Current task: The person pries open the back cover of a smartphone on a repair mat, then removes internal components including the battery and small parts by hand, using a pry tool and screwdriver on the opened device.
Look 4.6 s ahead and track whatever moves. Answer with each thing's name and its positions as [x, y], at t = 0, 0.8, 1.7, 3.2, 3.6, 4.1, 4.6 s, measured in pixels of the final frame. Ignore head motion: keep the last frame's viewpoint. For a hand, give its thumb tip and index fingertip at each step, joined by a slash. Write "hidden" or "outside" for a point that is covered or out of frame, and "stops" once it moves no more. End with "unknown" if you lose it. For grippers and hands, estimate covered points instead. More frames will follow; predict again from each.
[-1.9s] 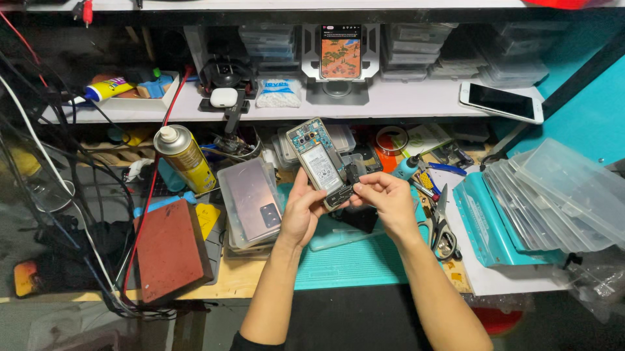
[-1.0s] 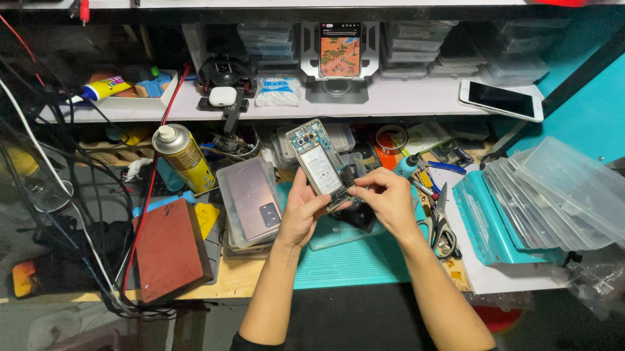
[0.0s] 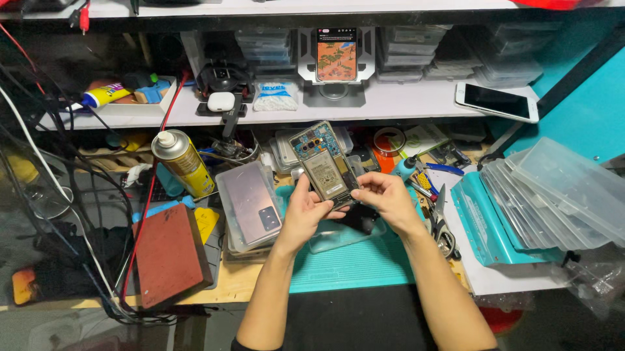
opened smartphone without back cover: [324, 167] [328, 168] [306, 179] [334, 196] [344, 201] stops
black inner cover with charging coil: [359, 218] [359, 218] [359, 218] [368, 186] [346, 191] stops
left hand: [331, 201]/[326, 167] [334, 200]/[326, 166] [301, 181]/[296, 168] [312, 179]/[321, 170] [322, 182]/[332, 170] stops
right hand: [355, 194]/[353, 186] [356, 186]/[351, 180] [349, 206]/[356, 185] [378, 172]/[373, 165] [360, 179]/[362, 167] [357, 180]/[358, 169] [356, 181]/[357, 169]

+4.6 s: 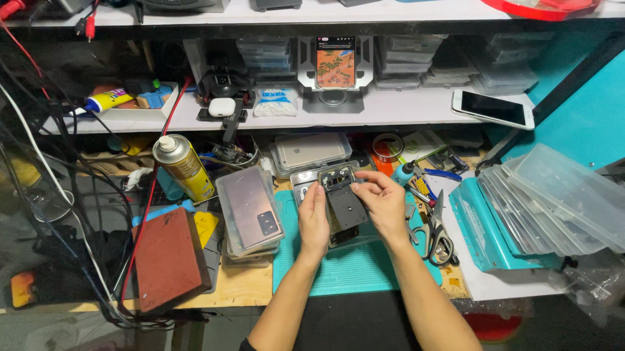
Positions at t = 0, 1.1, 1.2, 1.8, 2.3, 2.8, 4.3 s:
opened smartphone without back cover: [341, 205] [339, 222] [339, 223] [347, 225] [345, 222] [347, 218] [337, 216]
black inner cover with charging coil: [344, 198] [340, 212] [340, 213] [348, 214] [347, 211] [348, 207] [338, 206]
left hand: [318, 187]/[331, 179] [322, 187]/[326, 197] [323, 187]/[332, 195] [329, 195]/[341, 199] [328, 192]/[341, 192] [339, 199]/[343, 187] [338, 194]/[333, 186]
right hand: [355, 186]/[356, 174] [354, 189]/[354, 182] [358, 189]/[356, 182] [361, 190]/[361, 187] [364, 196]/[361, 187] [368, 190]/[361, 184] [362, 194]/[354, 194]

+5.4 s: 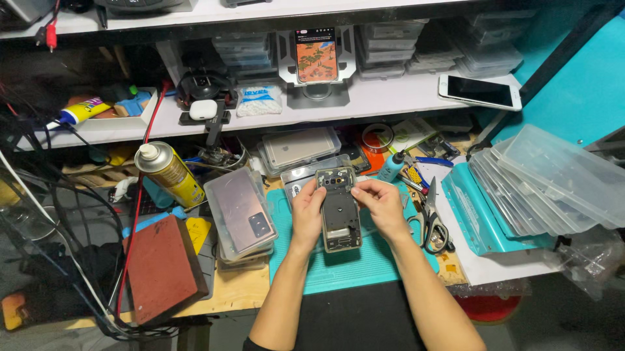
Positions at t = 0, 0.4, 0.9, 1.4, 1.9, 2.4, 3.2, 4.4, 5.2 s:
opened smartphone without back cover: [339, 209] [344, 208] [334, 202] [316, 186] [279, 174] [291, 179] [307, 186] [314, 193] [321, 195]
black inner cover with charging coil: [338, 199] [343, 198] [334, 192] [311, 177] [270, 168] [284, 171] [301, 178] [308, 184] [316, 186]
left hand: [323, 188]/[331, 178] [328, 187]/[335, 173] [335, 206]/[330, 178] [317, 189]/[306, 168] [281, 177]/[263, 163] [305, 183]/[279, 164] [327, 192]/[299, 171] [330, 198]/[305, 177] [332, 199]/[311, 177]
right hand: [354, 191]/[352, 191] [362, 188]/[359, 188] [351, 189]/[348, 181] [345, 199]/[342, 199] [380, 175]/[373, 175] [348, 188]/[341, 186] [335, 197]/[335, 199] [405, 206]/[408, 204] [401, 215]/[411, 218]

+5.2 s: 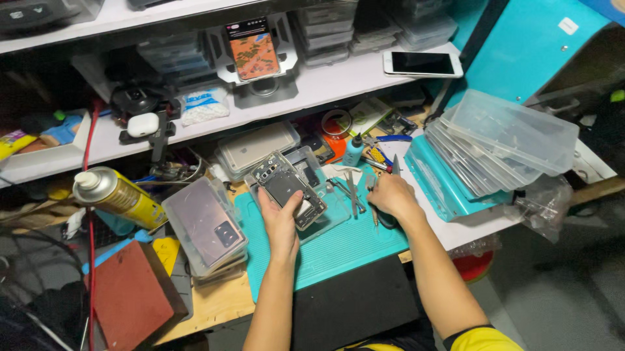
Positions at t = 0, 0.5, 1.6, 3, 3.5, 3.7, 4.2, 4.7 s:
opened smartphone without back cover: [288, 191] [264, 193] [271, 196] [280, 187] stops
black inner cover with charging coil: [281, 183] [256, 185] [265, 187] [273, 176] stops
slim metal precision screwdriver: [374, 207] [335, 186] [327, 170] [323, 185] [323, 191] stops
left hand: [299, 193]/[276, 175] [272, 198]/[247, 181] [280, 199]/[249, 182] [300, 190]/[294, 187] stops
right hand: [371, 196]/[381, 197] [333, 191]/[338, 176] [329, 172]/[337, 160] [324, 189]/[319, 184] [321, 192]/[314, 186] stops

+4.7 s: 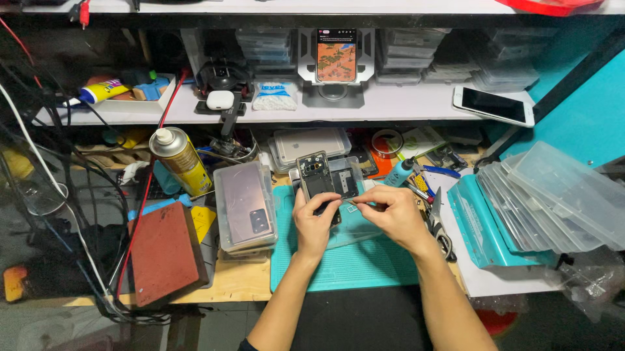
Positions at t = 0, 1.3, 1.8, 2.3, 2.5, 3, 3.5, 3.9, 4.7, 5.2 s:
opened smartphone without back cover: [319, 189] [315, 188] [312, 187] [314, 187] [314, 187] [316, 191] [320, 186] [321, 184] [324, 182] [304, 180]
black inner cover with charging coil: [316, 178] [308, 177] [307, 179] [310, 179] [312, 180] [317, 186] [322, 181] [322, 179] [325, 177] [301, 174]
slim metal precision screwdriver: [371, 204] [373, 201] [366, 205] [362, 205] [362, 205] [351, 209] [353, 205] [351, 203] [355, 202] [378, 208]
left hand: [339, 202]/[336, 197] [324, 191]/[306, 174] [327, 194]/[311, 180] [328, 196]/[313, 185] [329, 198]/[315, 188] [327, 203]/[312, 194] [331, 196]/[318, 186] [330, 195]/[317, 184] [331, 197]/[318, 182] [320, 191]/[299, 175]
right hand: [360, 206]/[356, 199] [367, 202]/[364, 190] [356, 205]/[353, 195] [354, 205]/[351, 196] [353, 206]/[351, 197] [345, 212]/[345, 201] [349, 205]/[351, 197] [351, 199]/[351, 195] [349, 201]/[351, 196] [367, 215]/[369, 208]

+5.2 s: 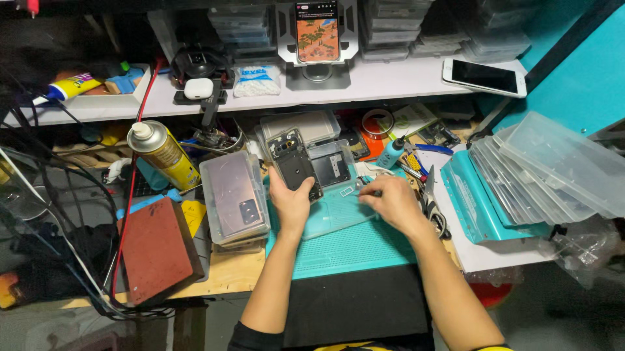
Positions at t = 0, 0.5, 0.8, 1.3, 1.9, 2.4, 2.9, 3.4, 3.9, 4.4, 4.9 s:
opened smartphone without back cover: [294, 167] [283, 173] [302, 177] [305, 173] [305, 173] [304, 174] [304, 175] [305, 173] [307, 172] [307, 169] [314, 166]
black inner cover with charging coil: [291, 161] [277, 165] [296, 165] [297, 161] [298, 162] [298, 162] [299, 166] [302, 166] [306, 165] [305, 162] [314, 160]
slim metal precision screwdriver: [371, 190] [364, 200] [365, 186] [356, 184] [356, 185] [356, 186] [357, 187] [353, 192] stops
left hand: [312, 177]/[289, 162] [293, 180]/[259, 158] [312, 188]/[309, 165] [325, 185]/[320, 180] [325, 185]/[321, 181] [325, 187]/[321, 182] [320, 188]/[306, 162] [317, 189]/[301, 157] [318, 190]/[306, 159] [321, 188]/[277, 155] [321, 184]/[302, 159]
right hand: [360, 198]/[362, 190] [356, 204]/[356, 197] [355, 192]/[355, 185] [347, 189]/[346, 183] [346, 191]/[346, 184] [346, 191]/[345, 184] [347, 190]/[347, 182] [343, 192]/[340, 185] [341, 192]/[339, 185] [338, 192]/[339, 181] [342, 186]/[341, 183]

